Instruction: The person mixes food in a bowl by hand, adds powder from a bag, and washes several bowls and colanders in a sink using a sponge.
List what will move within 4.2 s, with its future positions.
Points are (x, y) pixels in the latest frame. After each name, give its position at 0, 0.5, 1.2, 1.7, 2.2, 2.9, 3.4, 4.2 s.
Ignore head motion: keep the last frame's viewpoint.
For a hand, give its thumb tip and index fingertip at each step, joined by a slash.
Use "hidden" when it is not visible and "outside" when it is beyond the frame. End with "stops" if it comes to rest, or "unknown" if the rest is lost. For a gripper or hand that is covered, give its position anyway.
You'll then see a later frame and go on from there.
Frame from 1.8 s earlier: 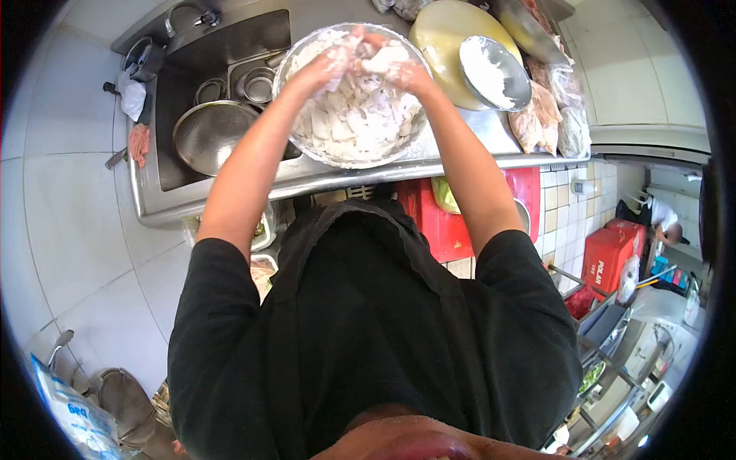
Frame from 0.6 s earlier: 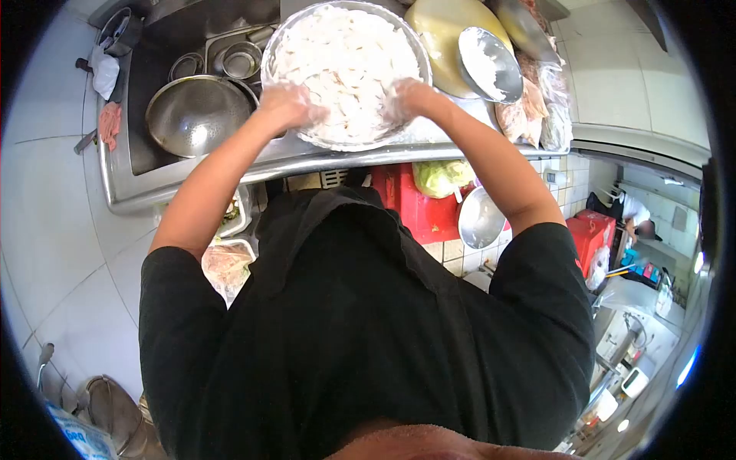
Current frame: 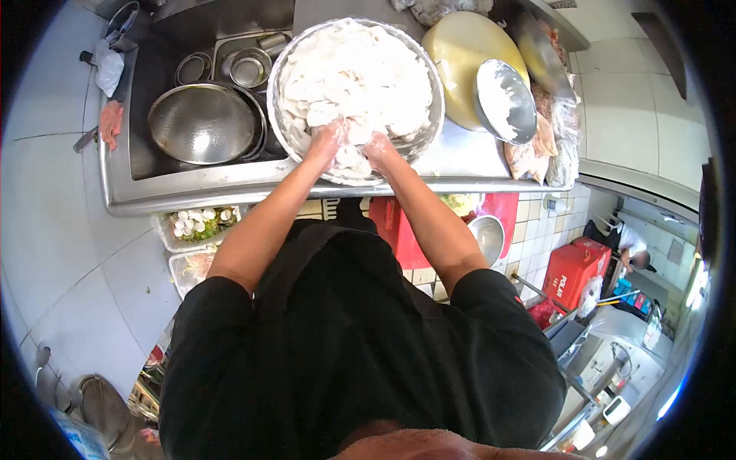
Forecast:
pile of powder-coated meat strips: (355, 90) (357, 95) (356, 102) (356, 106) (358, 98) (358, 93) (361, 106) (354, 102)
left hand: (343, 120)/(352, 127) (363, 64)/(354, 65) (337, 60)/(344, 47) (376, 78)/(371, 53) (441, 100)/(444, 91) (483, 109)/(471, 111) (372, 75)/(370, 71) (276, 112)/(262, 96)
right hand: (348, 133)/(345, 135) (389, 80)/(394, 80) (428, 59)/(422, 39) (418, 39)/(411, 45) (516, 77)/(511, 75) (478, 75)/(472, 76) (503, 51)/(498, 52) (371, 71)/(368, 64)

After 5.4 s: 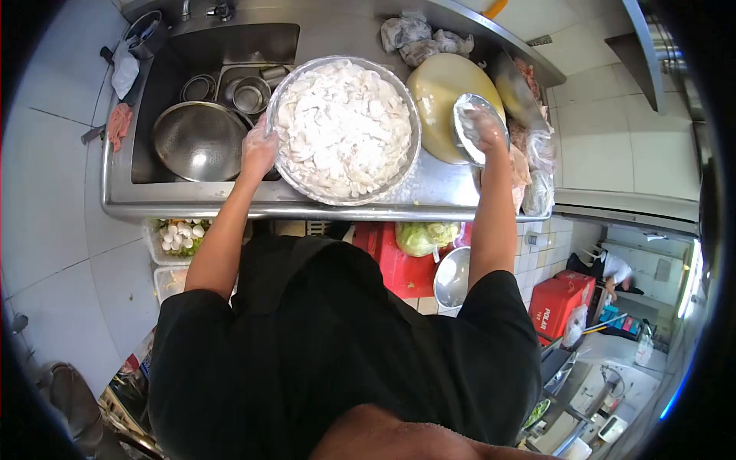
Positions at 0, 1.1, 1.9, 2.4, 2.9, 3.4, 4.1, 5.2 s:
large steel mixing bowl: (344, 131) (350, 127) (350, 127) (350, 127) (350, 127) (345, 125) (346, 114) (346, 114)
pile of powder-coated meat strips: (344, 129) (350, 126) (359, 114) (352, 121) (353, 111) (344, 118) (353, 119) (349, 104)
left hand: (274, 131)/(263, 115) (329, 127)/(311, 119) (351, 112)/(332, 111) (329, 144)/(327, 137) (357, 109)/(347, 112) (352, 174)/(337, 168) (343, 125)/(338, 122) (346, 117)/(340, 114)
right hand: (466, 111)/(462, 105) (381, 164)/(393, 157) (387, 120)/(382, 123) (356, 177)/(357, 176) (365, 131)/(379, 115) (385, 118)/(392, 110) (379, 129)/(382, 119) (379, 137)/(377, 128)

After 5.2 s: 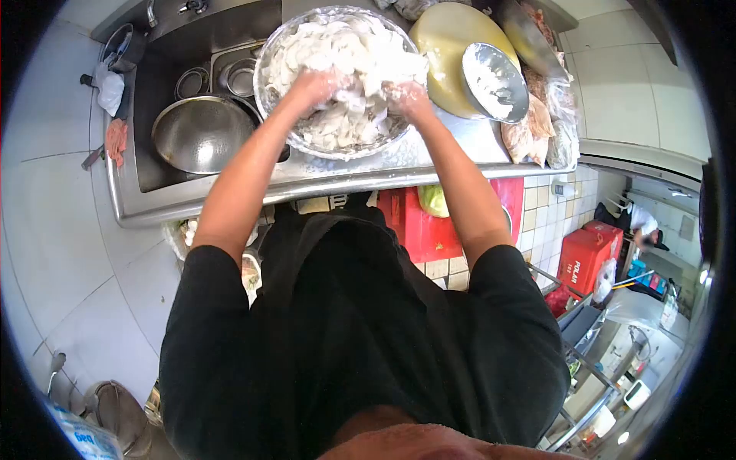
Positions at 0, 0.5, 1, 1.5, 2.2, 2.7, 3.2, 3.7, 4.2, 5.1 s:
pile of powder-coated meat strips: (344, 71) (338, 80) (343, 70) (335, 76) (341, 77) (347, 71) (355, 75) (356, 65) (356, 79) (354, 90)
left hand: (343, 86)/(337, 83) (319, 102)/(306, 100) (326, 101)/(324, 104) (331, 78)/(321, 79) (351, 112)/(350, 111) (332, 77)/(313, 70) (348, 72)/(350, 83) (351, 68)/(339, 58) (338, 118)/(329, 107) (328, 137)/(310, 115)
right hand: (384, 101)/(380, 91) (396, 104)/(398, 104) (336, 107)/(332, 100) (366, 73)/(374, 70) (386, 91)/(381, 89) (391, 76)/(393, 72) (365, 109)/(367, 102) (388, 62)/(386, 47) (374, 129)/(374, 125) (396, 115)/(404, 108)

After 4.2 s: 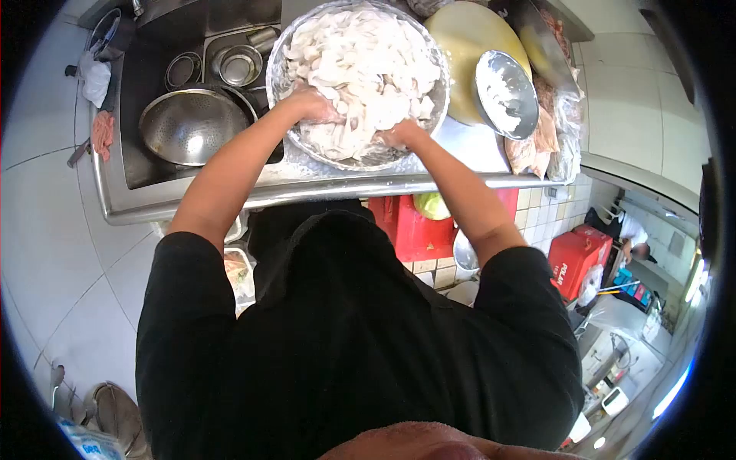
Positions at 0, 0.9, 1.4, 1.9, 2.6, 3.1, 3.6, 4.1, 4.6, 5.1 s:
pile of powder-coated meat strips: (359, 78) (357, 94) (358, 80) (362, 75) (355, 76) (361, 79) (364, 79) (356, 88) (351, 78) (369, 83)
left hand: (338, 123)/(328, 107) (326, 145)/(308, 118) (345, 96)/(349, 103) (352, 83)/(349, 78) (345, 107)/(351, 115) (337, 66)/(332, 63) (376, 75)/(379, 75) (349, 94)/(348, 74) (403, 147)/(387, 130) (363, 103)/(361, 89)
right hand: (374, 132)/(374, 127) (400, 123)/(409, 115) (365, 106)/(357, 103) (377, 81)/(378, 66) (351, 105)/(345, 92) (383, 88)/(380, 66) (374, 76)/(371, 54) (376, 81)/(362, 66) (387, 75)/(385, 69) (395, 101)/(388, 100)

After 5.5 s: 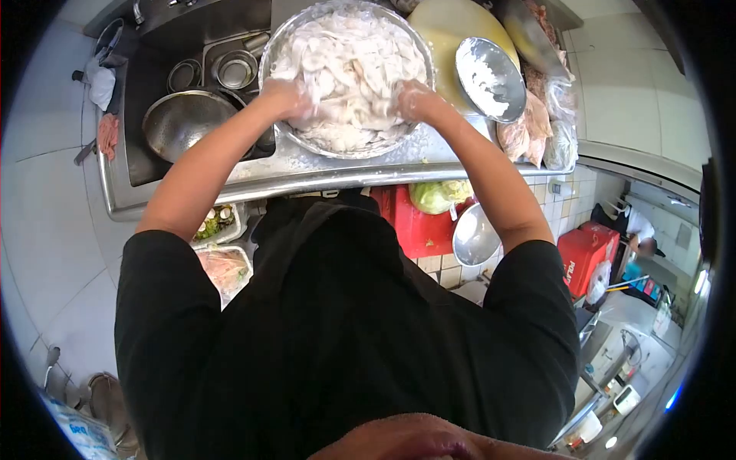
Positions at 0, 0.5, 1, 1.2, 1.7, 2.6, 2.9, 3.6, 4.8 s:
left hand: (320, 113)/(299, 103) (332, 93)/(335, 97) (326, 85)/(330, 83) (316, 122)/(304, 117) (340, 115)/(335, 116) (311, 114)/(304, 117) (312, 99)/(318, 103) (301, 109)/(293, 109) (291, 100)/(287, 97)
right hand: (396, 110)/(395, 107) (367, 111)/(364, 107) (389, 89)/(380, 80) (399, 68)/(397, 58) (379, 98)/(377, 94) (361, 132)/(371, 122) (360, 108)/(351, 108) (392, 125)/(398, 122) (375, 120)/(388, 113)

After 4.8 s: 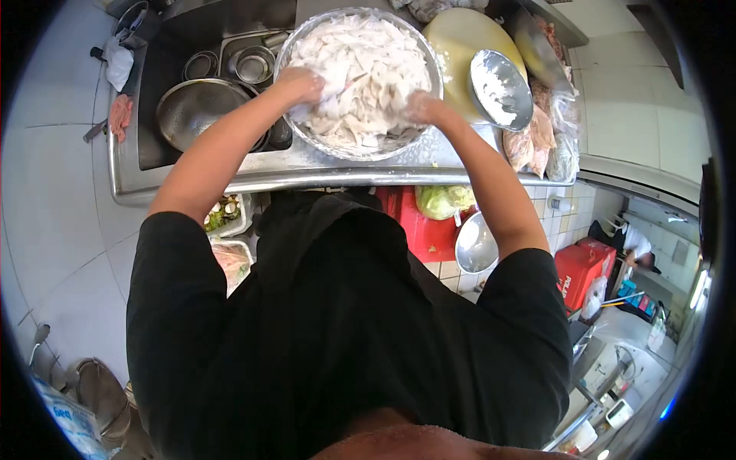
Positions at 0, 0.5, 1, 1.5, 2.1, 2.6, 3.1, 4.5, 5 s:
left hand: (315, 94)/(310, 91) (335, 110)/(339, 110) (339, 87)/(339, 76) (344, 143)/(340, 138) (370, 123)/(369, 119) (327, 87)/(313, 86) (344, 128)/(349, 127) (372, 119)/(371, 116) (361, 68)/(362, 62)
right hand: (394, 120)/(405, 115) (355, 131)/(352, 128) (373, 112)/(376, 102) (414, 80)/(408, 72) (385, 93)/(377, 90) (394, 89)/(385, 74) (364, 119)/(361, 112) (392, 89)/(384, 82) (408, 70)/(408, 49)

